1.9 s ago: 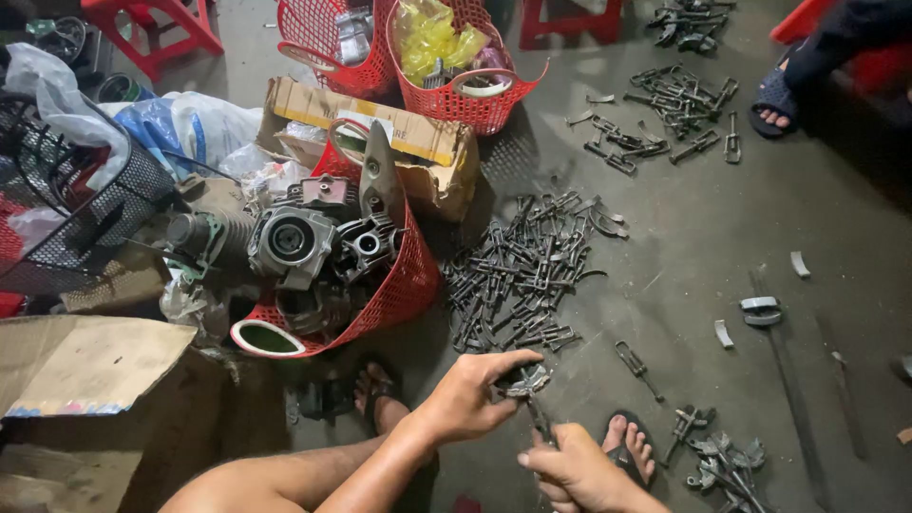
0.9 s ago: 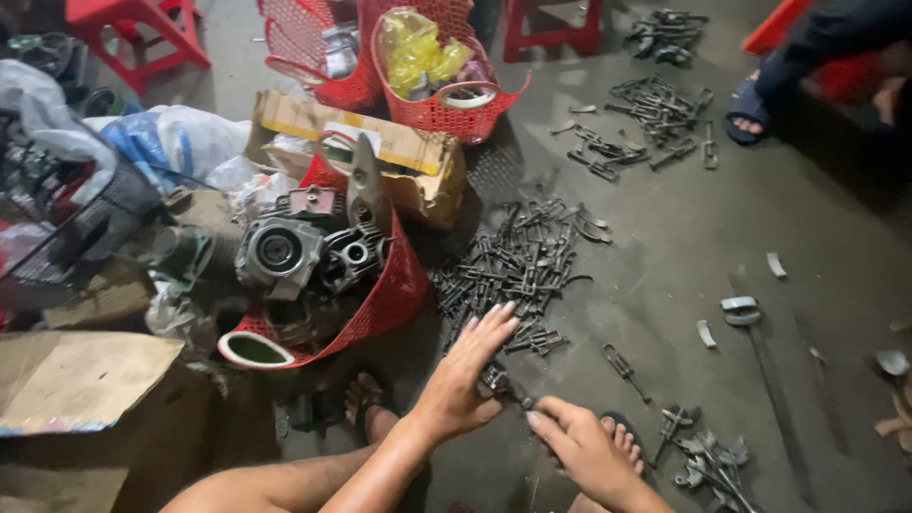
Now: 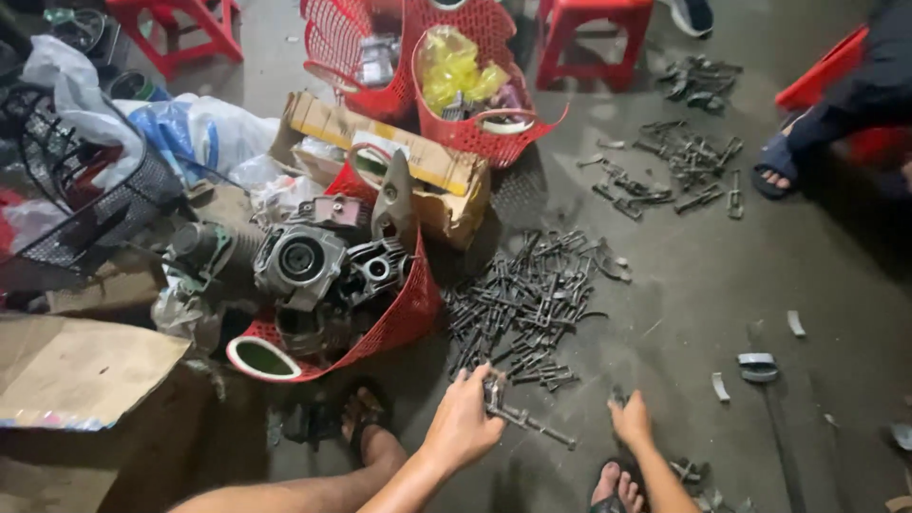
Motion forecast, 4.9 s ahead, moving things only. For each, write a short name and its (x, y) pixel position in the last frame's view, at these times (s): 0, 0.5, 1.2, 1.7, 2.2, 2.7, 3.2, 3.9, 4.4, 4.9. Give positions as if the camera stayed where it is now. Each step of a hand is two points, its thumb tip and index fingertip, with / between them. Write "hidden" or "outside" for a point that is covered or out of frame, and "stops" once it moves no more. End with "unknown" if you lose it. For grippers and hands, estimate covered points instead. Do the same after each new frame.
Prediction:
metal screw clamp with curved shoe: (513, 413) (519, 411) (544, 449) (539, 444) (522, 431) (519, 425) (515, 415) (532, 417) (706, 478) (725, 508)
dark metal screw clamp: (620, 396) (593, 427) (584, 465) (580, 459) (588, 447) (594, 440) (600, 418) (604, 420) hidden hidden
left hand: (496, 409)/(498, 375) (509, 422)/(507, 380) (514, 465)/(526, 437) (515, 458)/(521, 433) (518, 429)/(512, 408) (517, 422)/(507, 403) (506, 422)/(509, 365) (482, 347)/(526, 372) (456, 323)/(491, 355) (488, 309)/(494, 290)
right hand: (609, 404)/(631, 395) (577, 438)/(585, 409) (556, 457)/(579, 446) (561, 447)/(576, 437) (576, 431)/(580, 431) (584, 424)/(579, 430) (581, 409)/(572, 419) (582, 427)/(582, 445) outside/(729, 512) outside

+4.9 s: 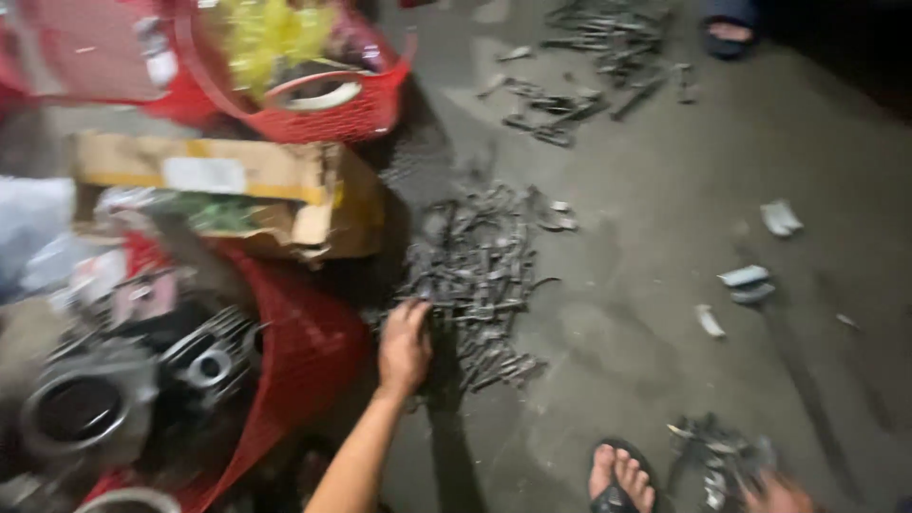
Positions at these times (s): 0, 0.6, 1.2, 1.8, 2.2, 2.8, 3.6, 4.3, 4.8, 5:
curved silver clutch shoe: (752, 292) (752, 292) (752, 292) (749, 329) (708, 385) (619, 390) (592, 395) (617, 362) (626, 349) (629, 350)
dark metal screw clamp: hidden hidden hidden hidden hidden hidden (392, 379) (562, 339) (597, 333) (598, 333)
left hand: (425, 330)/(425, 306) (428, 311)/(406, 305) (431, 360)/(426, 351) (422, 349)/(420, 333) (416, 376)/(396, 353) (411, 389)/(402, 377) (372, 371)/(379, 372) (573, 339)/(561, 342) (605, 335)/(585, 334) (604, 336)/(589, 334)
right hand: (722, 499)/(739, 482) (629, 374)/(641, 364) (776, 321)/(764, 300) (760, 347)/(767, 334) (708, 404)/(706, 418) (636, 417)/(631, 413) (614, 421)/(616, 409) (624, 382)/(630, 371) (623, 367)/(632, 361) (623, 367)/(635, 356)

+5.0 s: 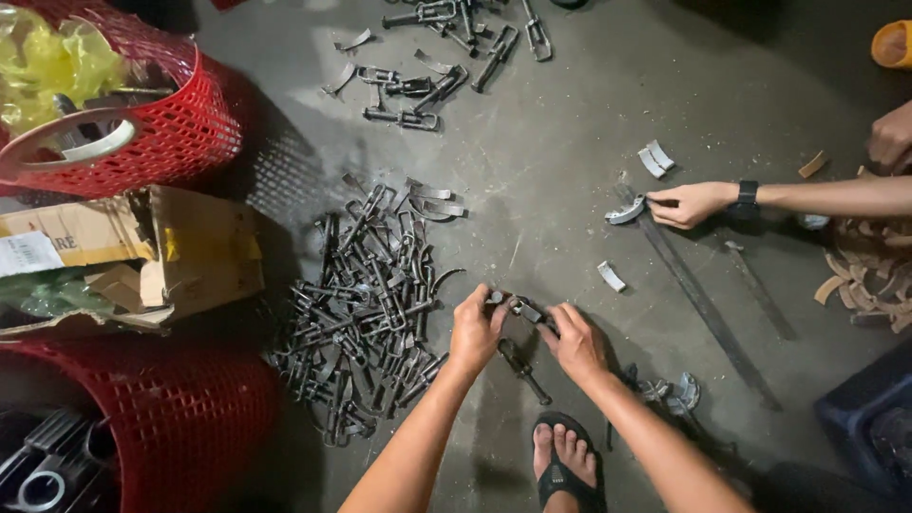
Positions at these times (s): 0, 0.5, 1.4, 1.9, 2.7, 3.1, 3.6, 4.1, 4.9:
dark metal screw clamp: (503, 299) (502, 299) (502, 299) (505, 300) (495, 301) (499, 298) (509, 296) (519, 293) (520, 286)
curved light grey lining strip: (610, 275) (611, 277) (537, 327) (533, 319) hidden hidden hidden hidden hidden
thin curved dark metal strip: (449, 272) (449, 272) (449, 272) (449, 272) (443, 270) (533, 256) (538, 306) (538, 304) hidden
left hand: (509, 302)/(495, 303) (511, 299)/(494, 301) (508, 299)/(491, 300) (509, 302)/(494, 302) (500, 306)/(493, 296) (506, 300)/(493, 300) (516, 299)/(501, 296) (524, 299)/(521, 280) (529, 288)/(511, 278)
right hand: (543, 325)/(550, 311) (610, 297)/(629, 289) (549, 325)/(540, 334) (545, 318)/(537, 325) (478, 282)/(454, 279) (545, 261)/(547, 244) (548, 322)/(556, 311) (547, 323)/(547, 305) (547, 323)/(541, 299)

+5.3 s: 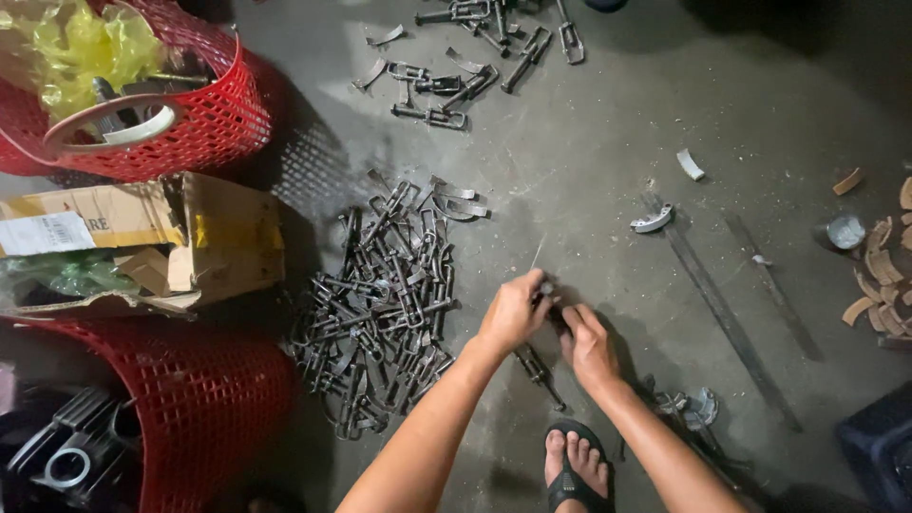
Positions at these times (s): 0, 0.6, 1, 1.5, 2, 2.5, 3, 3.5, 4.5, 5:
curved silver clutch shoe: (556, 313) (562, 312) (564, 313) (563, 311) (538, 310) (539, 308) (524, 336) (417, 495) outside outside
dark metal screw clamp: (546, 294) (550, 296) (554, 294) (553, 295) (554, 302) (564, 321) (560, 355) outside outside outside
left hand: (552, 297)/(541, 288) (552, 302)/(559, 277) (557, 302)/(562, 269) (546, 310)/(562, 267) (554, 311)/(502, 271) (548, 317)/(524, 298) (539, 348)/(515, 325) outside/(398, 490) outside outside
right hand: (568, 332)/(565, 309) (565, 327)/(566, 308) (562, 316)/(565, 306) (568, 317)/(566, 299) (549, 303)/(553, 292) (562, 322)/(568, 310) (576, 364)/(583, 345) (452, 507)/(452, 493) outside outside

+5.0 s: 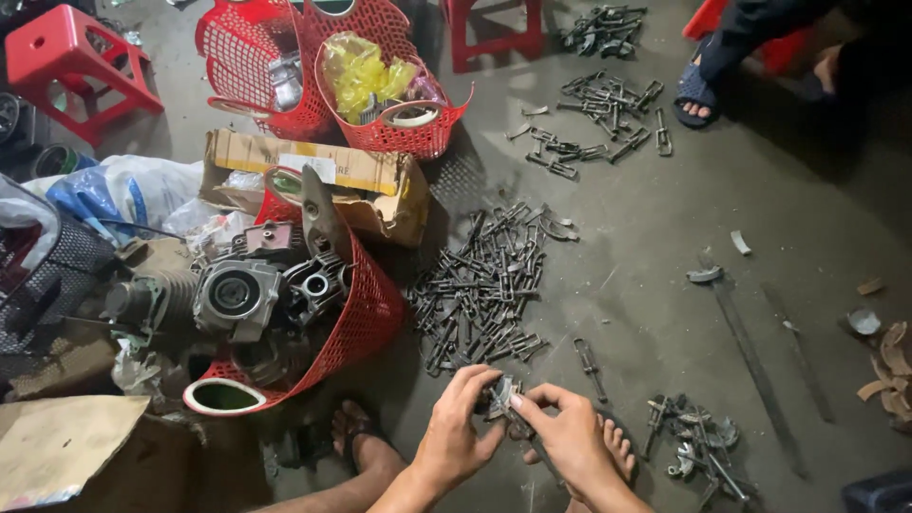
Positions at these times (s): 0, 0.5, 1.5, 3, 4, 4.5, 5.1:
curved silver clutch shoe: (502, 396) (500, 396) (501, 394) (478, 362) (472, 352) stops
dark metal screw clamp: (529, 430) (530, 428) (527, 425) (506, 388) (503, 380) (497, 373) (497, 375)
left hand: (499, 423)/(494, 373) (499, 421)/(493, 369) (498, 423)/(494, 368) (481, 388)/(471, 341) (472, 376)/(465, 336) stops
right hand: (518, 399)/(516, 407) (522, 393)/(518, 404) (519, 392)/(517, 403) (522, 417)/(537, 395) (537, 394)/(539, 407) (523, 394)/(532, 387) (522, 397)/(535, 400)

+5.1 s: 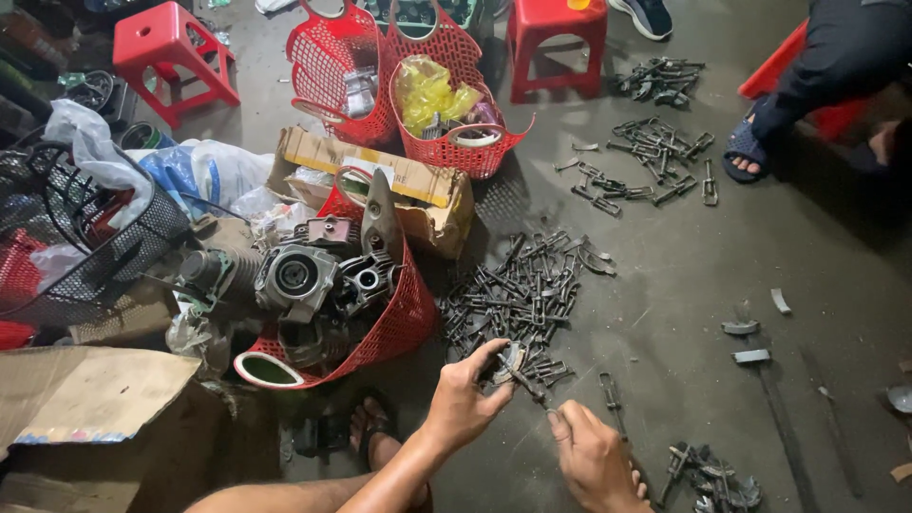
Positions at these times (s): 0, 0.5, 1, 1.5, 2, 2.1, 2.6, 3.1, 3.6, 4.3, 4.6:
curved silver clutch shoe: (510, 361) (511, 361) (512, 360) (522, 379) (533, 385) (533, 384) (524, 380) (525, 375) (522, 380) (549, 404) (546, 406)
dark metal screw clamp: (533, 389) (534, 390) (529, 391) (533, 412) (541, 420) (541, 419) (549, 394) (549, 393) (533, 411) (567, 449) (564, 448)
left hand: (510, 384)/(506, 342) (509, 384)/(507, 342) (509, 386)/(507, 341) (515, 404)/(518, 359) (521, 412)/(530, 364) (525, 412)/(532, 363) (533, 431)/(523, 334) (536, 425)/(528, 331) (516, 402)/(530, 355) (540, 433)/(553, 375) (540, 430)/(556, 381)
right hand: (554, 415)/(566, 420) (551, 414)/(567, 417) (560, 408)/(568, 445) (533, 444)/(545, 425) (529, 459)/(537, 460) (528, 462)/(545, 468) (563, 422)/(573, 412) (561, 420)/(572, 408) (551, 424)/(548, 448) (557, 394)/(552, 394) (555, 395)/(553, 400)

